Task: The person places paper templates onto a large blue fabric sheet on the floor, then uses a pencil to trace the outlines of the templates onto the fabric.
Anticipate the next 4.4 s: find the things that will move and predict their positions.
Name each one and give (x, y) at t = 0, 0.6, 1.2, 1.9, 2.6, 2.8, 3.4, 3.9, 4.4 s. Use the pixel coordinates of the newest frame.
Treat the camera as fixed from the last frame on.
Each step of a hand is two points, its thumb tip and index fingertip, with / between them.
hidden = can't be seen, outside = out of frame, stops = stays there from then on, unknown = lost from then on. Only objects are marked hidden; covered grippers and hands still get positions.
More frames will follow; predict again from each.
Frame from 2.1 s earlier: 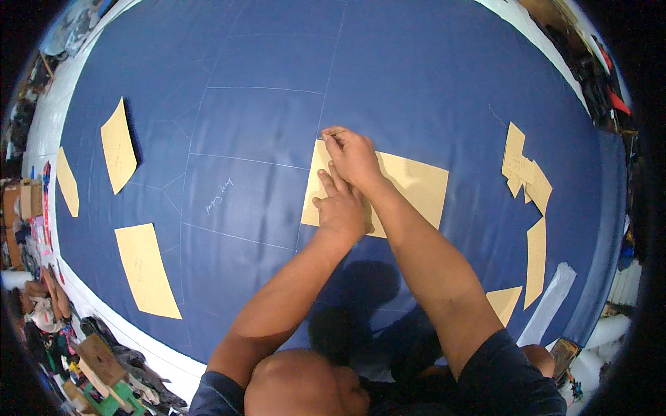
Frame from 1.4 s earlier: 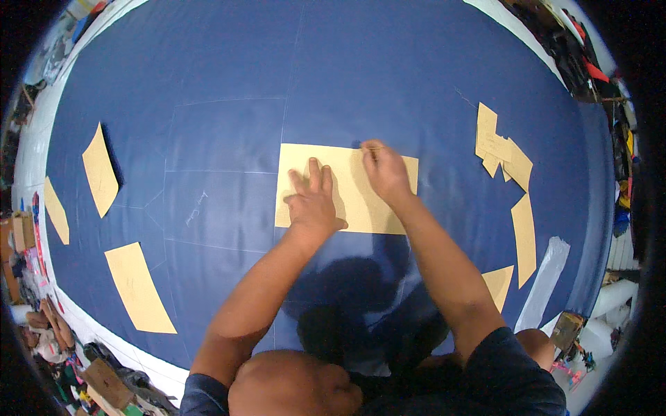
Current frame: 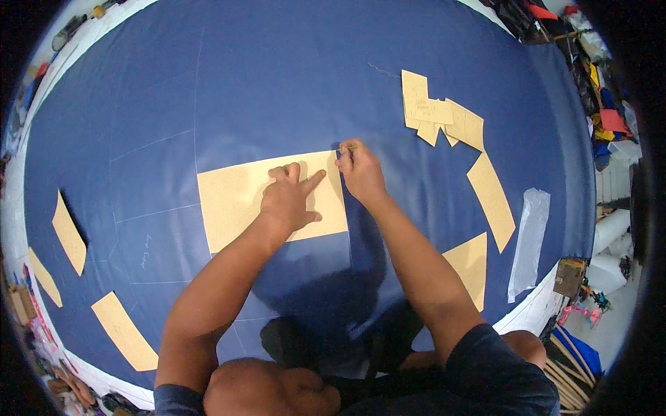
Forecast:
large rectangular yellow paper template: (272, 202) (272, 202) (272, 202) (272, 202) (279, 158) (283, 155) (282, 159) (282, 159) (287, 155)
thin yellow pencil: (347, 149) (344, 166) (349, 208) (367, 214) (349, 149) (354, 141) (356, 136) (354, 140) (359, 152)
left hand: (317, 218)/(321, 171) (316, 218)/(322, 170) (315, 217)/(320, 168) (319, 216)/(321, 168) (195, 321)/(185, 313) (235, 375)/(224, 371) (310, 380)/(302, 377) (256, 346)/(244, 332) (262, 286)/(247, 264)
right hand: (343, 150)/(344, 148) (345, 176)/(344, 169) (348, 217)/(349, 212) (369, 218)/(364, 214) (358, 169)/(344, 155) (359, 161)/(347, 147) (357, 151)/(346, 135) (360, 161)/(348, 147) (359, 174)/(350, 158)

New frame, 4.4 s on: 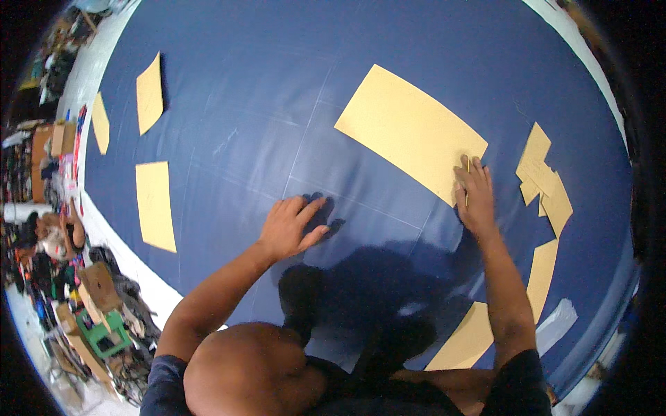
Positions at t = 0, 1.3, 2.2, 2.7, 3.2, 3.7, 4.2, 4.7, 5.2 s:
large rectangular yellow paper template: (414, 132) (405, 92) (406, 93) (399, 89) stops
thin yellow pencil: (468, 167) (478, 150) (478, 149) (483, 151) stops
left hand: (323, 232)/(320, 205) (378, 117)/(370, 88) (377, 120)/(368, 91) (385, 120)/(372, 90) (388, 121)/(374, 91) (382, 119)/(371, 90) (379, 119)/(368, 90) (386, 121)/(373, 90) (387, 120)/(373, 91)
right hand: (458, 186)/(459, 168) (453, 144)/(476, 135) (453, 143)/(475, 136) (458, 146)/(479, 139) (462, 147)/(481, 141) (456, 143)/(479, 136) (454, 142)/(475, 137) (458, 146)/(478, 139) (461, 145)/(480, 139)

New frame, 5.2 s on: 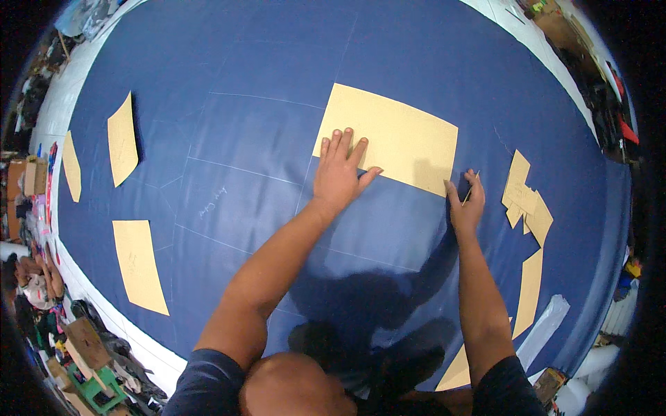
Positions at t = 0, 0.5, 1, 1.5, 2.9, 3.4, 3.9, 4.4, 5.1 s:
thin yellow pencil: (470, 188) (469, 189) (466, 188) (420, 106) (406, 98) (458, 121) (466, 126) (467, 128) (453, 167)
left hand: (379, 169)/(363, 139) (377, 165)/(366, 132) (368, 165)/(369, 116) (373, 168)/(372, 116) (373, 167)/(377, 114) (368, 165)/(389, 118) (388, 164)/(404, 128) (411, 173)/(422, 128) (405, 169)/(442, 146)
right hand: (448, 183)/(466, 175) (448, 184)/(465, 175) (442, 185)/(464, 174) (411, 101)/(406, 99) (404, 95)/(404, 94) (451, 118)/(452, 119) (461, 123)/(462, 124) (463, 124)/(463, 125) (453, 171)/(453, 171)

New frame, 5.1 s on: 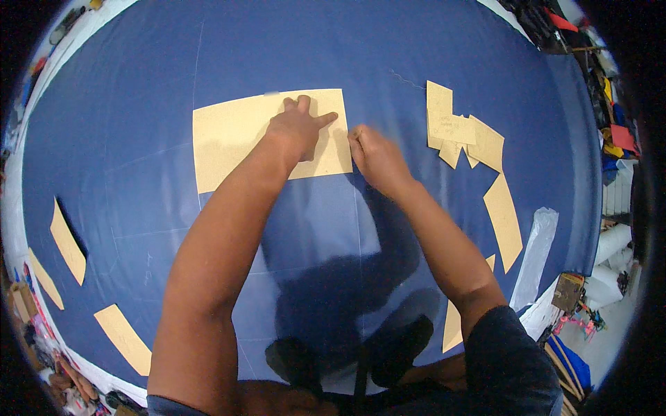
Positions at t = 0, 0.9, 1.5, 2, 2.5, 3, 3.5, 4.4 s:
large rectangular yellow paper template: (271, 136) (271, 136) (265, 135) (313, 263) (349, 197) stops
thin yellow pencil: (354, 133) (356, 139) (421, 191) (422, 229) (409, 180) (404, 171) (408, 173) (404, 189)
left hand: (303, 158)/(337, 114) (336, 160)/(332, 114) (331, 159)/(322, 112) (321, 283)/(324, 250) (231, 386)/(213, 379) (348, 392)/(328, 390) (302, 341)/(278, 338) (278, 173)/(247, 149)
right hand: (354, 138)/(357, 137) (354, 144)/(356, 141) (430, 199)/(427, 191) (417, 256)/(414, 245) (401, 207)/(393, 194) (399, 193)/(392, 180) (402, 198)/(393, 185) (400, 213)/(393, 203)

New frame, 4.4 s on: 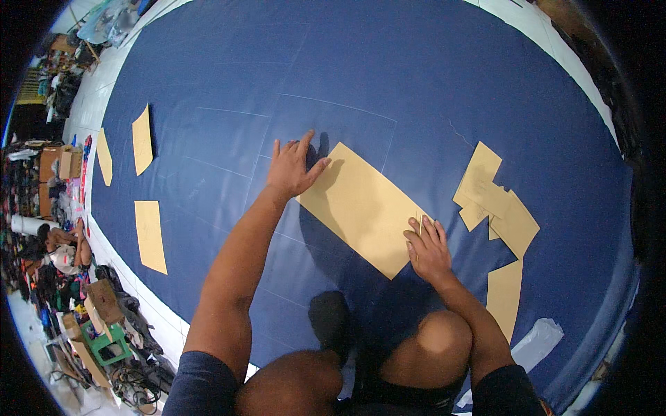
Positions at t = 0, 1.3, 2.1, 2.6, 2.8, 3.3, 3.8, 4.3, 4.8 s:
left hand: (324, 166)/(309, 138) (257, 317)/(238, 317) (296, 226)/(274, 204) (284, 230)/(262, 212) (242, 279)/(225, 276) (259, 338)/(245, 333) (273, 289)/(255, 278) (292, 230)/(274, 210) (317, 170)/(301, 143)
right hand: (408, 244)/(407, 233) (421, 235)/(418, 220) (413, 242)/(411, 228) (412, 243)/(410, 230) (417, 240)/(415, 226) (422, 235)/(416, 221) (421, 236)/(417, 221) (415, 240)/(413, 227) (415, 245)/(412, 232)

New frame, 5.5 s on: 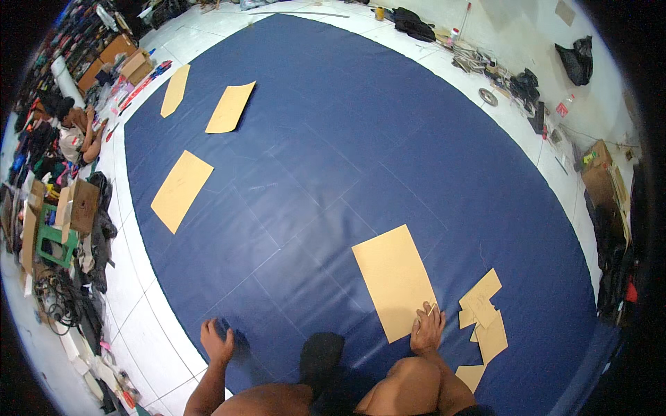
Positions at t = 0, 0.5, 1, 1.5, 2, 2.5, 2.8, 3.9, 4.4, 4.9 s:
left hand: (231, 332)/(215, 319) (253, 355)/(227, 334) (253, 355)/(229, 326) (255, 353)/(231, 326) (231, 367)/(213, 349) (230, 351)/(210, 337) (237, 346)/(221, 336) outside outside outside
right hand: (416, 323)/(419, 312) (419, 321)/(422, 311) (421, 319)/(424, 309) (425, 317)/(428, 306) (424, 313)/(428, 302) (428, 313)/(432, 301) (427, 316)/(433, 304) (405, 314)/(410, 304) stops

